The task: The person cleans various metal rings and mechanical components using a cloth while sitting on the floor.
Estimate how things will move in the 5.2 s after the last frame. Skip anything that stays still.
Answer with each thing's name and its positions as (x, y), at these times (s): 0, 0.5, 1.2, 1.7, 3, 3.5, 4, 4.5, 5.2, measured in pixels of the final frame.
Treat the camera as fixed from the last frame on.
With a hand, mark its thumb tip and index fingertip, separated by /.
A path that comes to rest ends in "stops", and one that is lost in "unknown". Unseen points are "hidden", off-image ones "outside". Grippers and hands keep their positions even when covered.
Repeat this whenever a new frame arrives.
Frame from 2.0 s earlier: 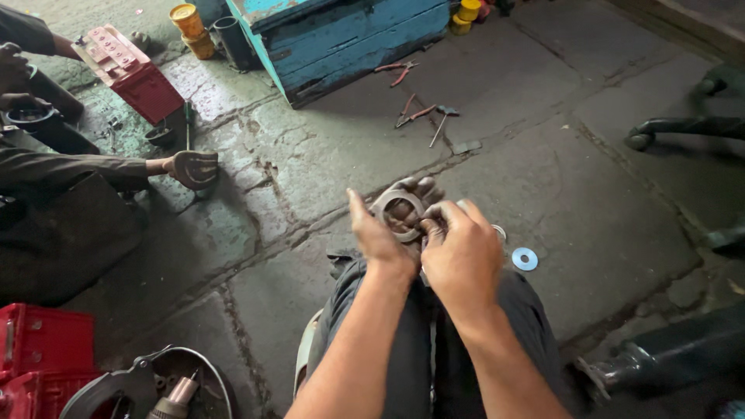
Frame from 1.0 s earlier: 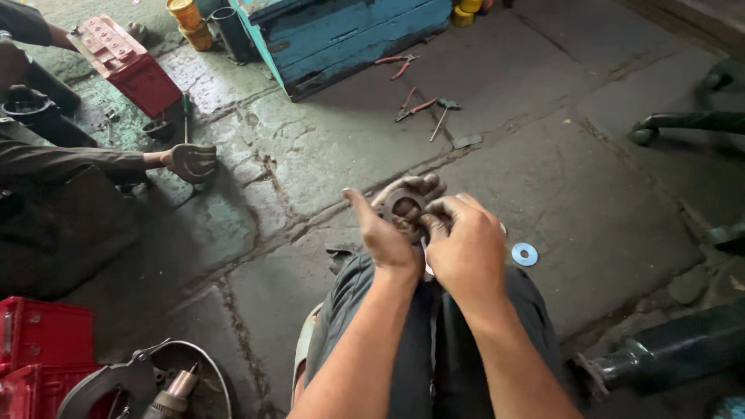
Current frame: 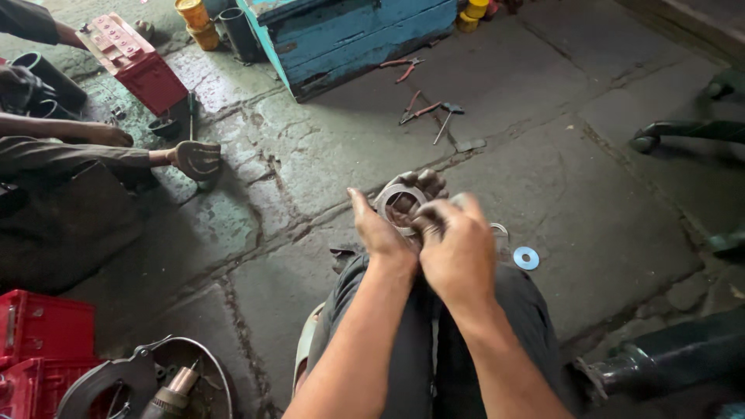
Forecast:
notched flat metal ring: (402, 208) (411, 215) (415, 216) (401, 214) (402, 216) (397, 219) (403, 215) (403, 212) (410, 219)
dark maroon cloth rag: hidden hidden (455, 220) (450, 233) (440, 260) (434, 252) (439, 255) (443, 264) (451, 235)
left hand: (348, 191)/(412, 176) (362, 186)/(424, 182) (366, 182)/(430, 184) (348, 194)/(409, 175) (352, 191)/(409, 176) (347, 193)/(400, 185) (354, 183)/(412, 179) (362, 187)/(418, 171) (391, 191)/(420, 183)
right hand: (416, 225)/(417, 211) (435, 216)/(441, 206) (439, 209)/(446, 198) (463, 194)/(457, 189) (436, 217)/(425, 224) (423, 216)/(422, 217) (425, 217)/(424, 233) (434, 223)/(423, 227) (450, 209)/(448, 202)

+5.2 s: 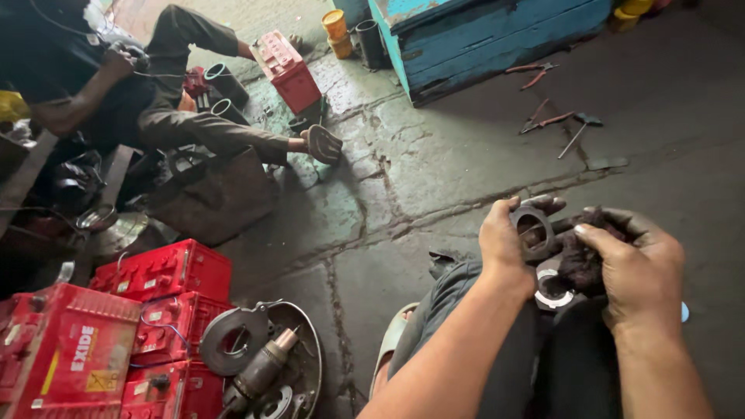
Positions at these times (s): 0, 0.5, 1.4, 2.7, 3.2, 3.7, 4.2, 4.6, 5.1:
notched flat metal ring: (532, 232) (537, 233) (535, 223) (550, 228) hidden hidden hidden (545, 227) (551, 237)
dark maroon cloth rag: (582, 256) (589, 253) (575, 250) (560, 260) (561, 264) (561, 262) (554, 252) (561, 251) (572, 257)
left hand: (514, 200)/(550, 195) (510, 204)/(547, 197) (517, 196)/(544, 201) (541, 218)/(559, 222) (541, 220)/(558, 229) (544, 222)/(562, 229) (539, 220)/(558, 230) (541, 213)/(555, 223) (539, 215)/(555, 209)
right hand: (585, 227)/(583, 219) (590, 223)/(590, 215) (577, 222)/(584, 210) (568, 222)/(572, 220) (562, 233)/(566, 227) (564, 233)/(566, 229) (560, 236)/(562, 226) (570, 232)/(573, 219) (576, 226)/(584, 217)

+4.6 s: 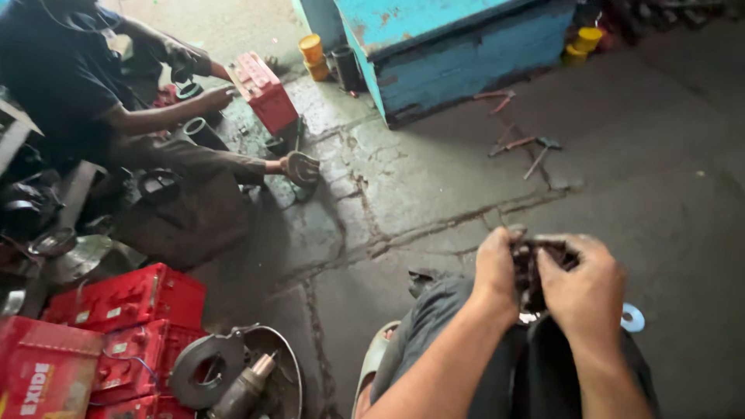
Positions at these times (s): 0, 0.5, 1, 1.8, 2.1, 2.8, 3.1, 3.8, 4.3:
notched flat metal ring: (519, 248) (525, 258) (522, 254) (529, 253) (525, 257) (515, 266) hidden hidden hidden
dark maroon cloth rag: (536, 270) (546, 276) (550, 266) (545, 265) (547, 270) (535, 282) (529, 267) (538, 268) (535, 287)
left hand: (515, 235)/(528, 244) (514, 237)/(527, 231) (506, 232)/(525, 227) (519, 228)/(532, 249) (525, 230)/(530, 256) (474, 216)/(511, 250) (512, 236)/(524, 252) (522, 237)/(529, 244) (522, 231)/(529, 236)
right hand: (542, 253)/(544, 240) (548, 246)/(554, 238) (553, 234)/(562, 226) (542, 245)/(546, 234) (534, 256)/(543, 241) (523, 260)/(536, 253) (518, 258)/(540, 263) (525, 257)/(546, 271) (520, 260)/(525, 280)

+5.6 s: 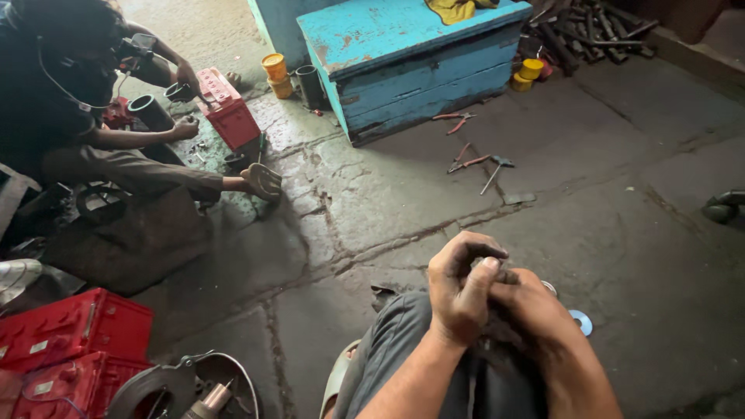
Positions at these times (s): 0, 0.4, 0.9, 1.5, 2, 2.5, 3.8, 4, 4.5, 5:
notched flat metal ring: (491, 268) hidden hidden hidden (502, 268) (487, 258) (459, 269) (455, 268) (458, 270) (478, 269)
dark maroon cloth rag: (501, 320) (495, 309) (496, 285) (495, 323) (501, 325) (498, 302) (471, 317) (468, 305) (469, 304) (530, 287)
left hand: (487, 261)/(497, 255) (486, 253)/(493, 251) (482, 248)/(485, 260) (480, 255)/(486, 252) (494, 260)/(500, 252) (481, 246)/(487, 241) (445, 246)/(462, 250) (443, 245)/(458, 249) (445, 243)/(462, 246) (459, 235)/(475, 239)
right hand: (487, 281)/(481, 287) (487, 276)/(500, 283) (487, 265)/(504, 266) (475, 277)/(477, 299) (482, 287)/(486, 303) (500, 270)/(488, 272) (468, 292)/(460, 280) (476, 295)/(457, 277) (476, 293)/(465, 274) (541, 264)/(528, 258)

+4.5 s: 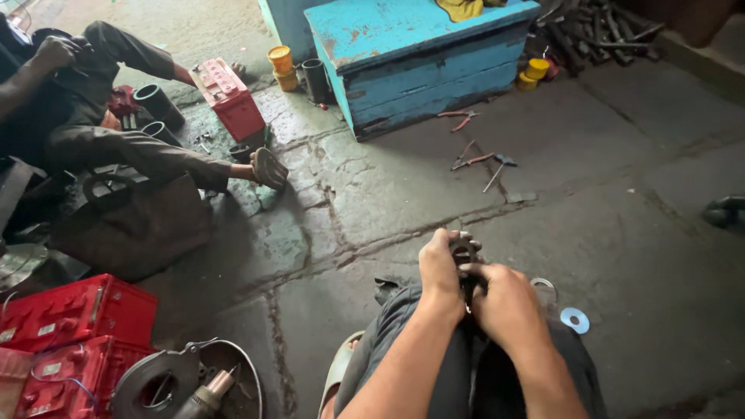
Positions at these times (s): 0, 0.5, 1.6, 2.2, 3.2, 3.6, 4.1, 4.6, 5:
notched flat metal ring: (462, 258) (482, 257) (461, 248) (504, 236) (500, 241) (425, 174) (452, 176) (443, 180) (454, 188)
notched flat metal ring: (492, 305) (492, 305) (492, 305) (492, 305) (492, 305) (492, 305) (492, 305) (483, 307) (476, 314)
dark maroon cloth rag: (473, 291) (532, 277) (509, 289) (525, 282) (529, 295) (481, 323) (465, 319) (450, 315) (450, 315)
left hand: (451, 232)/(467, 235) (465, 225)/(481, 229) (448, 221)/(450, 227) (470, 223)/(477, 227) (492, 273)/(510, 206) (439, 199)/(432, 144) (466, 202)/(457, 147) (456, 201)/(444, 153) (465, 206)/(456, 159)
right hand: (479, 280)/(470, 262) (543, 254)/(531, 249) (529, 229)/(508, 239) (536, 243)/(527, 248) (521, 246)/(519, 252) (482, 316)/(475, 306) (437, 295)/(442, 280) (485, 322)/(483, 286) (484, 312)/(482, 287)

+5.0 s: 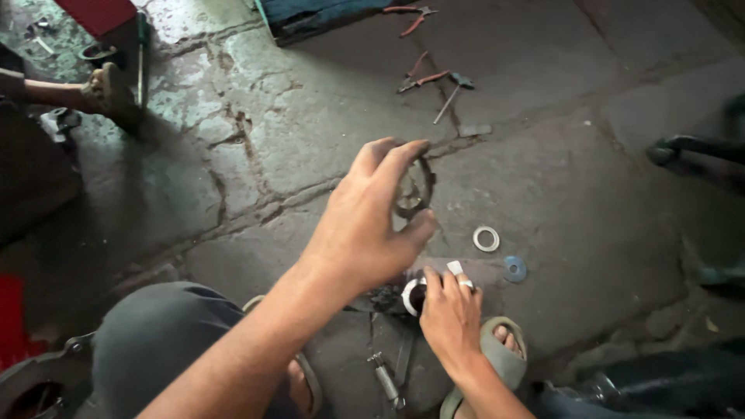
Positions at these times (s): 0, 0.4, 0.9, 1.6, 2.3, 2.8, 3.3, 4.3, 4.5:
notched flat metal ring: (411, 184) (410, 224) (411, 268) (448, 277) (466, 352) (469, 359) (465, 340) (474, 354) (476, 355)
notched flat metal ring: (420, 297) (422, 295) (428, 295) (456, 275) (467, 345) (474, 358) (473, 338) (578, 288) (577, 297)
left hand: (427, 215)/(419, 134) (428, 253)/(418, 182) (432, 300)/(420, 222) (455, 325)/(459, 235) (437, 340)/(486, 248) (436, 361)/(490, 254) (449, 365)/(467, 234) (432, 353)/(497, 249) (431, 354)/(498, 251)
right hand: (430, 297)/(430, 266) (436, 286)/(435, 263) (439, 290)/(452, 279) (471, 310)/(464, 298) outside/(636, 315) (445, 415)/(648, 322) (445, 395)/(602, 311) (669, 313)/(576, 284) (664, 315)/(568, 280)

